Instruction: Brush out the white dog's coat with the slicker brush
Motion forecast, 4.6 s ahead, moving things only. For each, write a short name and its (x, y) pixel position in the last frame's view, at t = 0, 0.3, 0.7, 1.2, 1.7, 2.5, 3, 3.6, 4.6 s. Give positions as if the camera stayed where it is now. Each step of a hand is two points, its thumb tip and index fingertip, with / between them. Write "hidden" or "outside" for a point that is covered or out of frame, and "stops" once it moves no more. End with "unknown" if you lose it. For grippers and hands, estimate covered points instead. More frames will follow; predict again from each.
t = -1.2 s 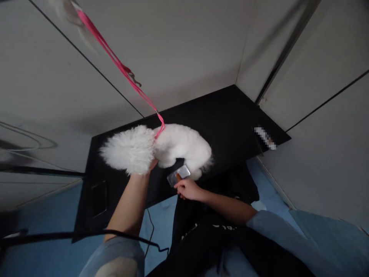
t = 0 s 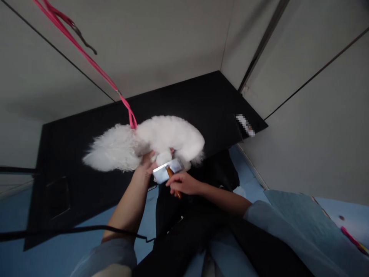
slicker brush with wooden handle: (170, 174) (179, 179) (175, 152) (181, 153) (175, 165) (177, 184) (169, 196) (175, 193) (169, 201)
small fluffy white dog: (150, 144) (149, 148) (149, 153) (148, 156) (146, 157) (158, 159) stops
right hand: (167, 189)/(164, 188) (177, 193)/(180, 186) (172, 159)/(172, 157) (177, 164)/(178, 162) (175, 171)/(177, 169) (179, 179)/(180, 176) (179, 185)/(180, 181) (179, 188)/(180, 184) (179, 188)/(180, 183)

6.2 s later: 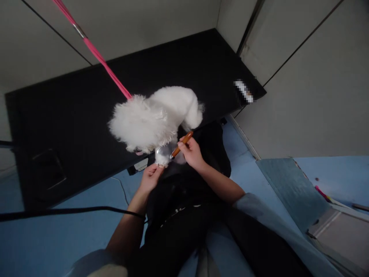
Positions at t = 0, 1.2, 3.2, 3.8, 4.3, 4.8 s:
slicker brush with wooden handle: (172, 153) (173, 152) (178, 165) (178, 158) (179, 167) (180, 166)
small fluffy white dog: (157, 119) (156, 119) hidden (153, 110) (152, 113) (149, 115)
left hand: (165, 166)/(162, 173) (159, 175)/(154, 181) unknown
right hand: (176, 147)/(178, 145) (177, 149)/(178, 148) (173, 170)/(177, 174) (176, 169)/(179, 169) (177, 171)/(179, 169) (177, 172)/(178, 171)

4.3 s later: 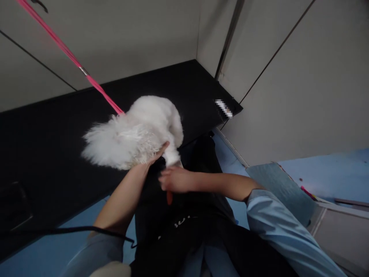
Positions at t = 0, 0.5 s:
left hand: (166, 141)/(157, 137) (169, 144)/(175, 153)

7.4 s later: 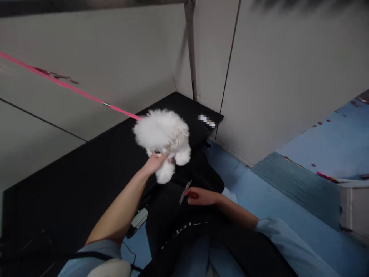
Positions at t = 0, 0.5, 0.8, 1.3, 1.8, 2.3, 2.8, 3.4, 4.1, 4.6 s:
slicker brush with wooden handle: (189, 193) (165, 172) (161, 173) (162, 168) (157, 146) (124, 126) (108, 148) (141, 151) (144, 160) (173, 141)
small fluffy white dog: (164, 141) (165, 148) (165, 148) (163, 145) (156, 137) (140, 125) (129, 119) (126, 117) (132, 119) (144, 116)
right hand: (188, 201)/(184, 199) (172, 184)/(165, 174) (171, 179)/(164, 170) (166, 166)/(163, 164) (160, 164)/(147, 151) (140, 152)/(128, 149) (127, 159)/(118, 161) (139, 161)/(132, 160) (142, 172)/(134, 171) (149, 146)/(149, 149)

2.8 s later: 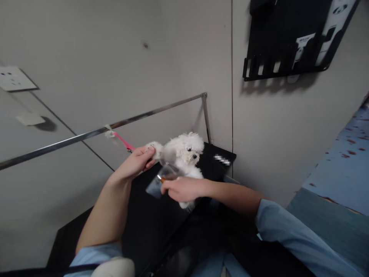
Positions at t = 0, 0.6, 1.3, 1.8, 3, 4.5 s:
slicker brush with wooden handle: (163, 182) (178, 184) (179, 192) (198, 177) (188, 170) (182, 160)
small fluffy white dog: (182, 162) (182, 162) (184, 162) (182, 160) (183, 158) (176, 154)
left hand: (159, 147)/(149, 165) (164, 151)/(156, 168) (164, 151)/(160, 166) (167, 155)/(165, 166) (190, 141)/(181, 145) (184, 143)/(175, 150)
right hand: (173, 189)/(166, 191) (177, 193)/(172, 192) (178, 202)/(172, 202) (181, 182)/(181, 185) (188, 172)/(187, 163) (180, 174)/(182, 174)

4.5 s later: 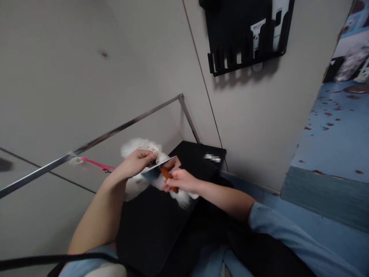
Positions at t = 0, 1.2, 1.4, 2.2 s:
slicker brush with wooden handle: (164, 172) (158, 173) (157, 180) (153, 192)
small fluffy white dog: (153, 169) (150, 165) (149, 166) (144, 169)
left hand: (160, 155)/(151, 164) (135, 142)/(136, 150) (133, 142)/(134, 150) (125, 145)/(124, 155)
right hand: (164, 187)/(166, 187) (154, 188)/(154, 190) (155, 187)/(155, 188) (154, 189)/(154, 192)

